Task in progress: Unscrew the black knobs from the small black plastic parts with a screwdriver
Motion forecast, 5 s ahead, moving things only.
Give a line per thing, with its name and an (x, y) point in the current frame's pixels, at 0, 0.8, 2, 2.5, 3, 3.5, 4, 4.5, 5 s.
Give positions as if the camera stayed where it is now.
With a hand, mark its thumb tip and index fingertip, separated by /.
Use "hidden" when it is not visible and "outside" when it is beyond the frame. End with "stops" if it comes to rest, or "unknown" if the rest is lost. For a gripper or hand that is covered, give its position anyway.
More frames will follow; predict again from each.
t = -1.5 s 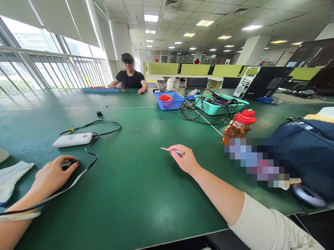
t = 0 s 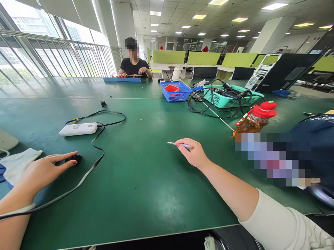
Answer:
small screwdriver with clear handle: (181, 144) (180, 145) (181, 144) (180, 144) (181, 143) (181, 158) (178, 165) stops
small black plastic housing: (74, 160) (74, 157) (77, 159) (151, 182) (163, 149) stops
left hand: (74, 155)/(74, 152) (69, 156)/(73, 141) (78, 161)/(78, 154) (151, 186)/(160, 173) (164, 152)/(166, 141) (164, 152)/(163, 146) stops
right hand: (178, 144)/(174, 147) (178, 144)/(174, 147) (178, 144)/(174, 147) (178, 145)/(173, 146) (178, 145)/(174, 145) (174, 158)/(176, 163) (170, 165)/(175, 167) (169, 164)/(175, 167) (171, 161)/(176, 165)

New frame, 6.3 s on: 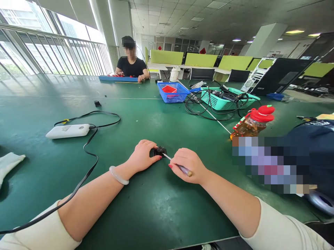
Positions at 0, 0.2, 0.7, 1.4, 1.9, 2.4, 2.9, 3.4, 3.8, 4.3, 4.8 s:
small screwdriver with clear handle: (178, 165) (175, 168) (175, 168) (180, 153) (182, 150) (181, 154) (178, 162) (180, 160) (177, 163) (177, 157) (181, 154)
small black knob: (162, 150) (161, 151) (162, 150) (168, 140) stops
right hand: (171, 164)/(173, 169) (168, 167)/(171, 171) (167, 167)/(171, 170) (174, 150)/(176, 158) (177, 143)/(179, 154) (175, 147)/(177, 158) (170, 157)/(174, 167) (172, 154)/(177, 165) (169, 161)/(171, 169) (170, 153)/(172, 162) (173, 150)/(174, 158)

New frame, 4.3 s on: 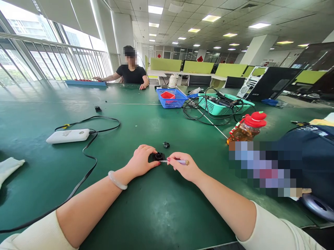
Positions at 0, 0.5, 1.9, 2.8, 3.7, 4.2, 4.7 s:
small screwdriver with clear handle: (175, 162) (178, 158) (180, 149) (179, 151) (178, 154) stops
small black plastic housing: (157, 157) (158, 158) (157, 160) (157, 159) (77, 167) (62, 166) hidden
left hand: (159, 163)/(157, 155) (159, 162)/(159, 155) (162, 164)/(165, 155) (161, 160)/(164, 155) (81, 166)/(85, 161) (58, 158)/(60, 153) unknown
right hand: (168, 158)/(170, 166) (171, 154)/(172, 162) (175, 148)/(173, 150) (178, 147)/(174, 152) (176, 151)/(172, 156) stops

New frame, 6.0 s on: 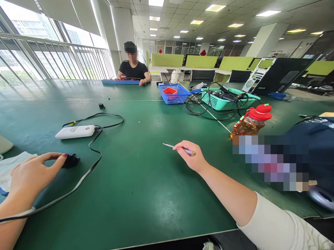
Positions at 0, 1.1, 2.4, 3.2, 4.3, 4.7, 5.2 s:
small screwdriver with clear handle: (180, 149) (181, 149) (180, 149) (180, 150) (165, 173) (162, 183) (135, 150)
small black plastic housing: (71, 162) (72, 161) hidden (73, 161) (150, 171) stops
left hand: (65, 155)/(59, 158) (72, 156)/(67, 159) unknown
right hand: (177, 147)/(174, 152) (177, 148)/(173, 152) (177, 148)/(174, 153) (177, 148)/(174, 152) (162, 173)/(160, 169) (153, 180)/(147, 172) (151, 176)/(146, 159)

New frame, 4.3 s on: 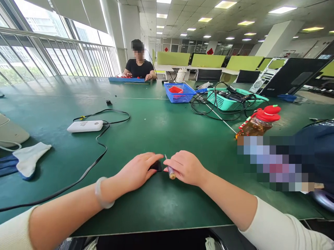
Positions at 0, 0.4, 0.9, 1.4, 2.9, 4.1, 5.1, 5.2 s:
small screwdriver with clear handle: (170, 168) (168, 177) (142, 145) (142, 146) (144, 142) (142, 144) (141, 141) (139, 139)
small black plastic housing: (156, 166) (156, 165) (156, 164) (158, 163) (158, 163) (160, 161) stops
left hand: (156, 171)/(163, 160) (160, 165)/(165, 165) (152, 149)/(153, 146) (150, 144)/(146, 146) (142, 134)/(149, 133) (142, 135)/(139, 138) (138, 134)/(136, 138) (136, 132)/(133, 136)
right hand: (167, 168)/(165, 164) (159, 173)/(153, 166) (156, 170)/(152, 154) (155, 167)/(152, 158) (156, 166)/(152, 158) (157, 164)/(156, 158) stops

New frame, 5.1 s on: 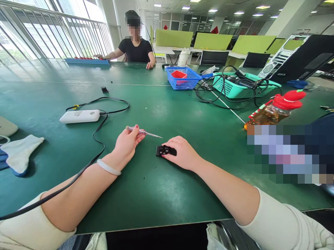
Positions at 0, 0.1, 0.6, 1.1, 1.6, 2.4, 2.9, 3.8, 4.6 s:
small screwdriver with clear handle: (144, 132) (141, 129) (148, 139) (145, 135) (151, 140) (145, 135) (150, 135) (149, 136) (153, 141)
small black knob: (164, 149) (164, 149) (164, 148) (154, 131) stops
left hand: (140, 124)/(138, 128) (137, 121)/(135, 126) (151, 133)/(146, 133) (142, 127)/(139, 128) (155, 137)/(150, 135) (149, 134)/(145, 131) (154, 131)/(149, 130) (149, 131)/(147, 128) (160, 142)/(147, 141)

